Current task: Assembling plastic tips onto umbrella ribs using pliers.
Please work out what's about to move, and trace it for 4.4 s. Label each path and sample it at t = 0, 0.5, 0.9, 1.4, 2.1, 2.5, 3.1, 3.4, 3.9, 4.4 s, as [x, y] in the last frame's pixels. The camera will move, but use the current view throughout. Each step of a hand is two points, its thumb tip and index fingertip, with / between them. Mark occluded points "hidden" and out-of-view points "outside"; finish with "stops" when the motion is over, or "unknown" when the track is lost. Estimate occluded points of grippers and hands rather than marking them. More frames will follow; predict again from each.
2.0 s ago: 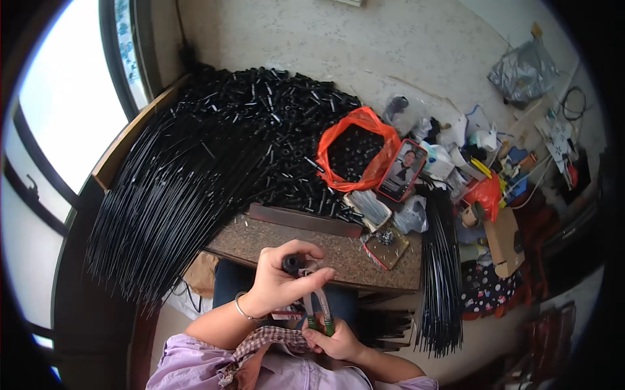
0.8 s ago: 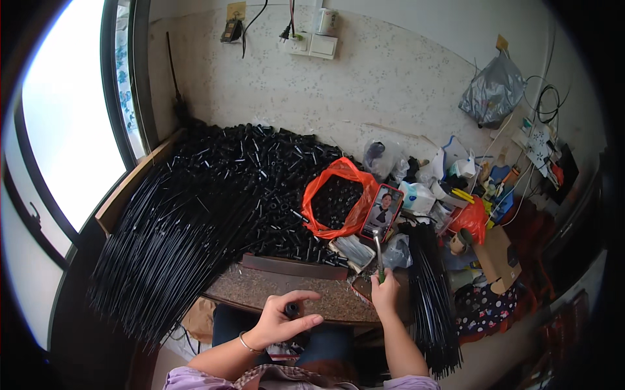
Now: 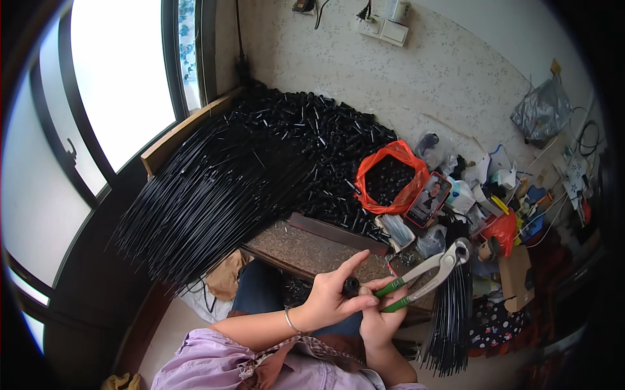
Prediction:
green-handled pliers: [423, 278] [393, 264] [354, 304] [372, 299] [353, 303] [370, 275] [381, 278] stops
black umbrella rib bundle with hub: [351, 288] [320, 270] [328, 268] [335, 270] [323, 267] [316, 271] [320, 276] [463, 251] hidden hidden
left hand: [378, 302]/[368, 254] [355, 291]/[357, 240] [359, 288]/[357, 259] [361, 275]/[352, 262] [356, 271]/[347, 253] [335, 272]/[348, 270] [205, 225]/[266, 158] [328, 246]/[331, 211] [290, 251]/[299, 247] [195, 187]/[193, 187]
right hand: [362, 292]/[375, 285] [372, 302]/[370, 292] [356, 333]/[348, 313] [382, 321]/[379, 299] [350, 322]/[350, 306] [372, 290]/[385, 282] [350, 315]/[366, 282] [462, 288]/[474, 274] [464, 300]/[471, 299] [466, 287]/[482, 284]

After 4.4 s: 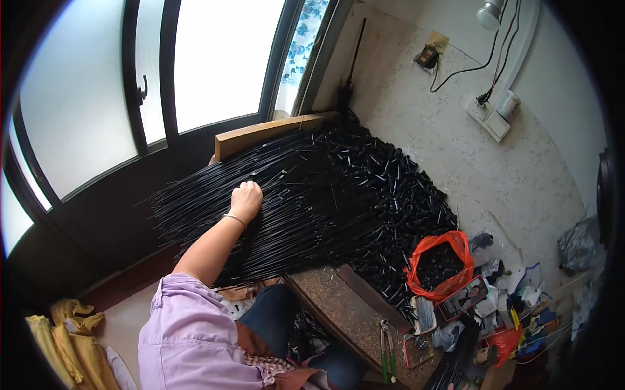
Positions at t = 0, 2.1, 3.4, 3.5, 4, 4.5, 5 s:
bundle of black umbrella ribs: hidden [409, 231] [410, 295] [411, 295] [412, 291] [408, 297] [371, 351]
single black umbrella rib: hidden hidden [382, 149] [334, 155] hidden hidden hidden
left hand: [256, 193]/[254, 191] [403, 256]/[398, 253] [369, 167]/[362, 183] [325, 166]/[315, 177] [390, 341]/[390, 338] [415, 319]/[417, 319] [357, 372]/[361, 372]
right hand: [454, 383]/[467, 384] [384, 355]/[385, 351] [383, 339]/[378, 335] [383, 342]/[378, 339] [382, 340]/[377, 338] [357, 355]/[356, 350] [404, 326]/[373, 321]

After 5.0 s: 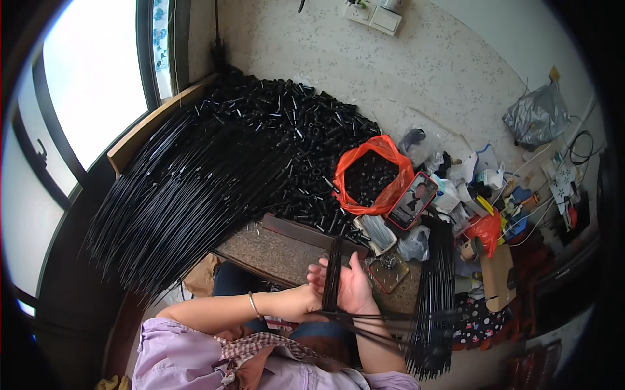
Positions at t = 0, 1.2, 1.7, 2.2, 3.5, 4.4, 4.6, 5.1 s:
bundle of black umbrella ribs: [332, 292] [311, 267] [312, 269] [319, 266] [318, 263] [314, 266] [310, 270] [303, 276]
left hand: [326, 320]/[331, 318] [311, 303]/[329, 293] [312, 299]/[316, 292] [336, 294]/[344, 285] [345, 280]/[351, 270] [327, 304]/[341, 288] [308, 297]/[325, 260] [285, 307]/[310, 276]
right hand: [357, 253]/[320, 260] [351, 241]/[343, 232] [321, 291]/[322, 282] [326, 292]/[318, 264] [368, 280]/[365, 270] [341, 287]/[334, 272] [340, 306]/[333, 300] [374, 236]/[376, 233]

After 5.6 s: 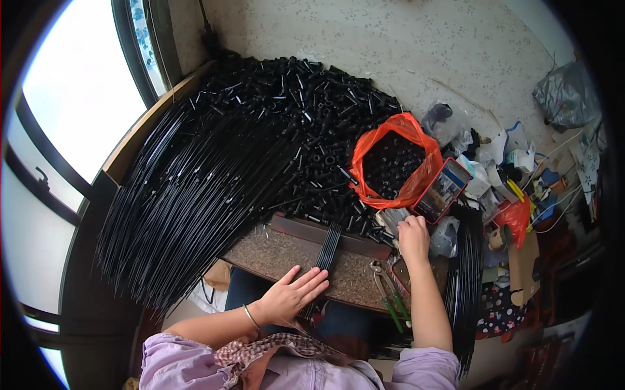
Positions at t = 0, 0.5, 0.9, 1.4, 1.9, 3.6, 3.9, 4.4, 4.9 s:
right hand: [400, 230]/[401, 225] [340, 254]/[339, 249] [340, 251]/[341, 248] [399, 232]/[401, 231] [362, 239]/[358, 236] [359, 238]/[354, 234] [355, 237]/[352, 233] [367, 239]/[366, 235] [363, 242]/[360, 239]

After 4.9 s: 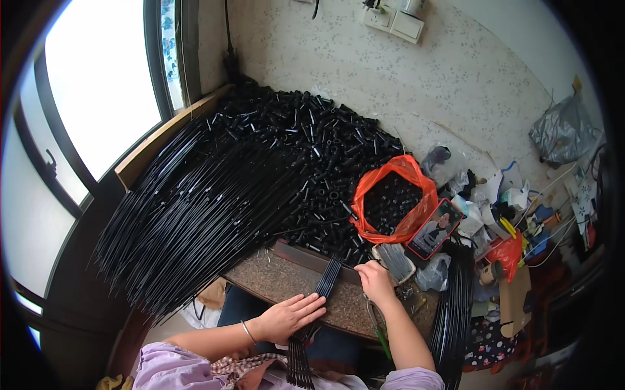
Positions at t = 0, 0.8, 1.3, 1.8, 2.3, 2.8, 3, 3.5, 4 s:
bundle of black umbrella ribs: [314, 308] [314, 314] [314, 313] [314, 313] [315, 312] [313, 315] [313, 323] outside [330, 306]
right hand: [360, 271]/[357, 268] [394, 263]/[397, 262] [357, 271]/[353, 268] [357, 268]/[352, 265] [363, 266]/[365, 258] [346, 279]/[346, 257] [330, 362]/[314, 328] unknown

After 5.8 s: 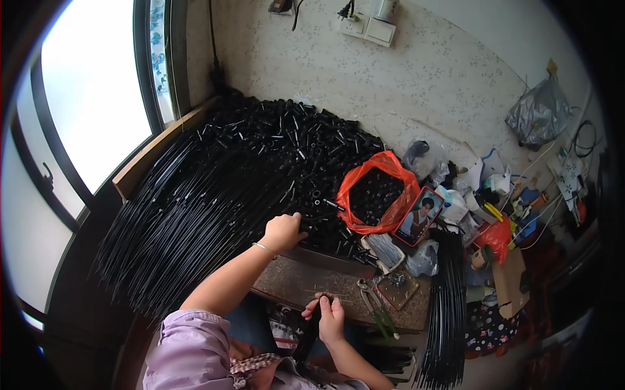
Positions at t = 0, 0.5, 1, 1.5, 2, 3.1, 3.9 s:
bundle of black umbrella ribs: [309, 336] [307, 354] [301, 357] stops
black plastic runner tube: hidden [296, 281] [291, 276] [280, 301] [281, 299] [286, 306] [287, 283]
left hand: [302, 229]/[298, 222] [299, 281]/[297, 273] [305, 272]/[306, 275] [299, 313]/[306, 304] [300, 310]/[303, 303] [302, 318]/[303, 312] [304, 288]/[318, 280]
right hand: [324, 298]/[318, 297] [333, 313]/[330, 309] [318, 316]/[316, 314] [317, 318]/[322, 313] [315, 317]/[319, 312] [313, 319]/[301, 315] [307, 323]/[303, 321]

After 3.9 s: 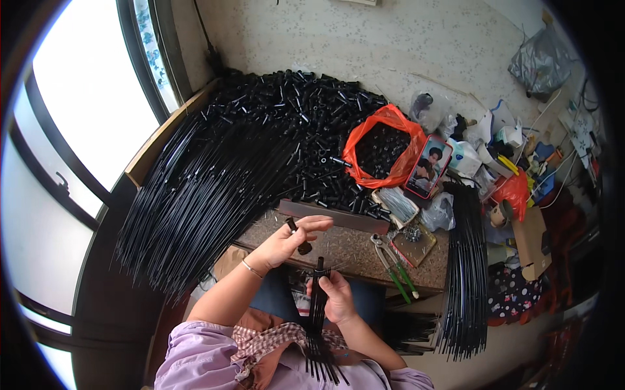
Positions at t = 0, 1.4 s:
black plastic runner tube: [298, 235] [313, 258]
small black plastic tip: [320, 266] [329, 252]
left hand: [315, 238]/[331, 232] [326, 263]/[323, 260]

